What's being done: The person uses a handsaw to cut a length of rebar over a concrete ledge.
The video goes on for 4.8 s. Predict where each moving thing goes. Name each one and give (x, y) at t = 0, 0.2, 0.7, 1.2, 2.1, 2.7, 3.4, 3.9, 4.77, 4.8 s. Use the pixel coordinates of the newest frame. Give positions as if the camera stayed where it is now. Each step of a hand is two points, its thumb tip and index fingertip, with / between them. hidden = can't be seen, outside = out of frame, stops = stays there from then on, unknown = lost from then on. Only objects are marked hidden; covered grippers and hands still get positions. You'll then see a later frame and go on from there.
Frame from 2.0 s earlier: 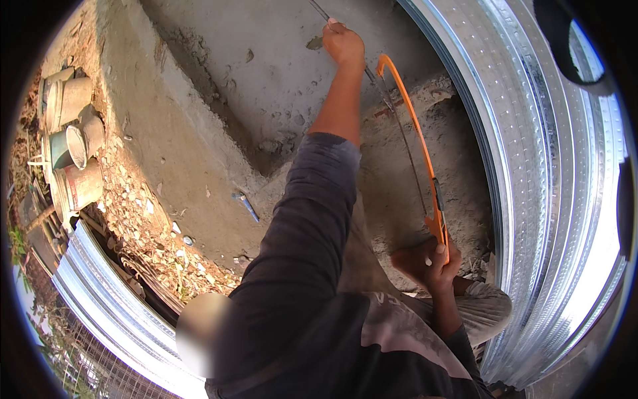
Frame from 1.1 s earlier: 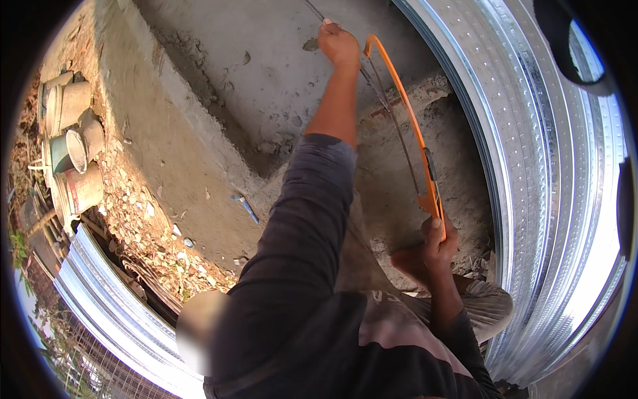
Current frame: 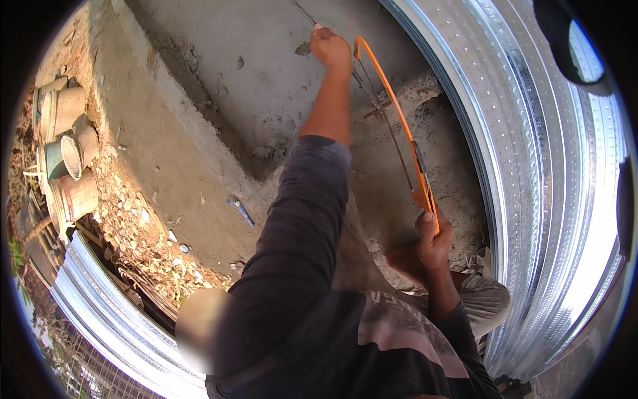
orange hacksaw: (410, 138) (414, 128) (393, 116) (476, 161) (472, 157) (452, 164) (447, 139) (419, 120) (409, 147) (411, 156)
steel rebar rod: (337, 50) (343, 50) (324, 53) (338, 43) (327, 326) (340, 64) (346, 45) (346, 52) stops
left hand: (320, 26)/(335, 34) (322, 24)/(336, 32) (301, 19)/(312, 26) (297, 16)/(320, 18) (249, 376)/(330, 316) (314, 41)/(319, 32) (328, 28)/(349, 31) (334, 28)/(348, 39) (327, 34)/(343, 43) (327, 34)/(342, 43)
right hand: (430, 205)/(423, 213) (428, 203)/(426, 187) (417, 193)/(417, 176) (486, 239)/(479, 223) (482, 205)/(463, 214) (450, 217)/(444, 210) (454, 215)/(444, 204) (437, 198)/(427, 180) (428, 221)/(421, 203) (429, 227)/(423, 208)

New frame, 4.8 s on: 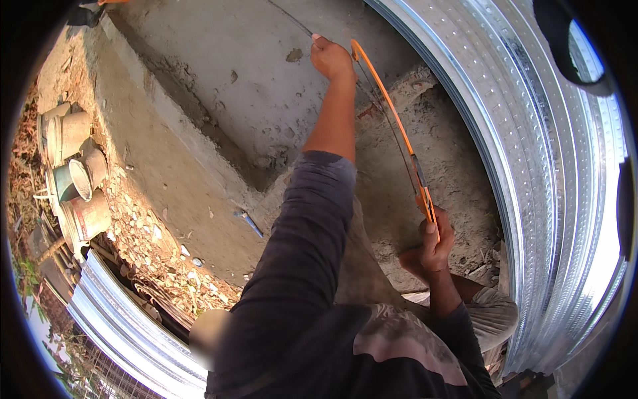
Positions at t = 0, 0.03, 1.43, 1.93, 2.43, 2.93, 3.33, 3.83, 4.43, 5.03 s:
orange hacksaw: (407, 143) (409, 152) (408, 114) (393, 91) (401, 100) (412, 134) (408, 129) (418, 153) (392, 87) (402, 89)
steel rebar rod: (333, 58) (332, 58) (339, 52) (342, 51) (337, 54) (349, 54) (338, 55) (336, 52) (345, 52) (352, 49)
left hand: (312, 39)/(330, 46) (312, 38)/(329, 46) (312, 31)/(330, 39) (318, 26)/(335, 36) (313, 30)/(330, 39) (325, 34)/(338, 43) (318, 35)/(323, 38) (313, 32)/(322, 37) (327, 32)/(345, 43) (334, 30)/(338, 37)
right hand: (433, 219)/(426, 200) (434, 225)/(428, 205) (434, 194)/(428, 184) (423, 159)/(418, 152) (431, 173)/(422, 167) (433, 207)/(430, 193) (433, 207)/(428, 193) (439, 226)/(432, 213) (424, 165)/(419, 154) (424, 160)/(419, 155)

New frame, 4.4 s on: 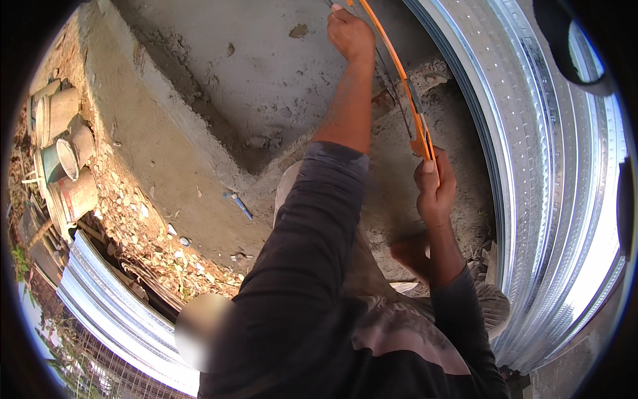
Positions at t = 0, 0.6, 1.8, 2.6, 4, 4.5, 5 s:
orange hacksaw: (403, 76) (414, 80) (407, 77) (422, 101) (334, 135) (390, 113) (413, 101)
steel rebar rod: (353, 33) (360, 30) (342, 27) (356, 32) (256, 102) (253, 110) (245, 103)
left hand: (336, 9)/(354, 23) (342, 8)/(346, 16) (334, 6)/(340, 14) (334, 4)/(347, 14) (231, 98)/(249, 98) (228, 104)/(247, 103) (219, 94)/(240, 94)
right hand: (428, 162)/(423, 149) (429, 157)/(423, 150) (436, 166)/(426, 161) (440, 195)/(431, 185) (390, 188)/(398, 176) (419, 125)/(410, 128) (440, 208)/(441, 192)

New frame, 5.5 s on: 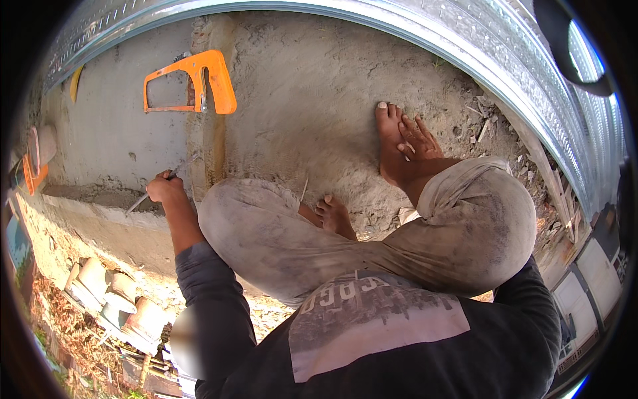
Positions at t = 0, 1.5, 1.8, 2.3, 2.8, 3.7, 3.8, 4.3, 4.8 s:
orange hacksaw: (194, 75) (169, 93) (159, 115) (177, 160) (220, 154) (227, 158) (214, 162) (200, 145) (198, 161)
steel rebar rod: (158, 188) (178, 172) (179, 172) (179, 176) (185, 172) (185, 175) (184, 174) (181, 170) (190, 164)
left hand: (160, 175)/(166, 173) (159, 186)/(164, 176) (161, 187)/(168, 178) (160, 188)/(168, 178) (163, 188)/(174, 172) (162, 189)/(174, 172) (163, 188)/(176, 171) (161, 184)/(173, 168) (171, 163)/(176, 166)
right hand: (400, 144)/(402, 122) (201, 88)/(213, 94) (194, 112)/(218, 114) (227, 153)/(249, 153) (288, 167)/(281, 146) (286, 179)/(283, 155) (269, 173)/(269, 151) (263, 151)/(267, 138) (259, 159)/(258, 149)

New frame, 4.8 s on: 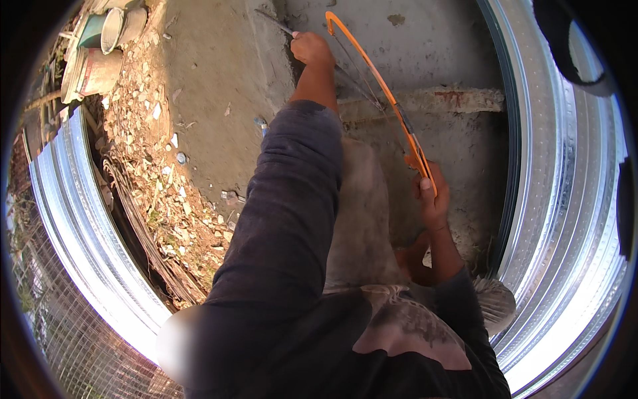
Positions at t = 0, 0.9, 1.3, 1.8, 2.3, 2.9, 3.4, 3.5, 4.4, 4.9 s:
orange hacksaw: (392, 102) (393, 112) (390, 111) (399, 131) (381, 100) (403, 125) (400, 96) (390, 115) (393, 122) (409, 162)
left hand: (316, 33)/(309, 37) (298, 37)/(308, 44) (294, 37)/(307, 44) (297, 34)/(311, 43) (294, 31)/(309, 38) (296, 35)/(320, 44) (296, 32)/(319, 43) (292, 33)/(313, 45) (293, 29)/(315, 41) (297, 36)/(317, 50)
right hand: (424, 176)/(415, 160) (424, 192)/(422, 175) (423, 189)/(422, 171) (427, 206)/(424, 187) (416, 174)/(415, 157) (432, 209)/(430, 193) (433, 176)/(426, 167) (424, 199)/(420, 182) (424, 196)/(422, 178) (438, 232)/(432, 214)

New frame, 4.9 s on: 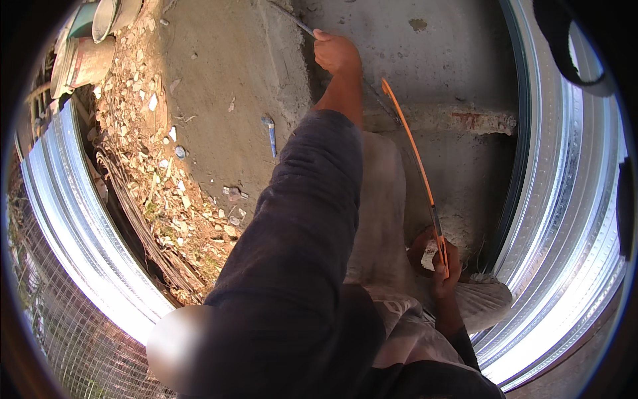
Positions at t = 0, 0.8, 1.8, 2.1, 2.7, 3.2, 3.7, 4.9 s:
orange hacksaw: (424, 180) (421, 173) (395, 113) (406, 155) (388, 109) (400, 143) (408, 173) (399, 147)
right hand: (443, 250)/(439, 230) (436, 256)/(439, 228) (414, 189)/(424, 163) (419, 229)/(430, 200) (409, 191)/(420, 168) (412, 215)/(425, 190) (423, 241)/(433, 213) (413, 228)/(424, 202)

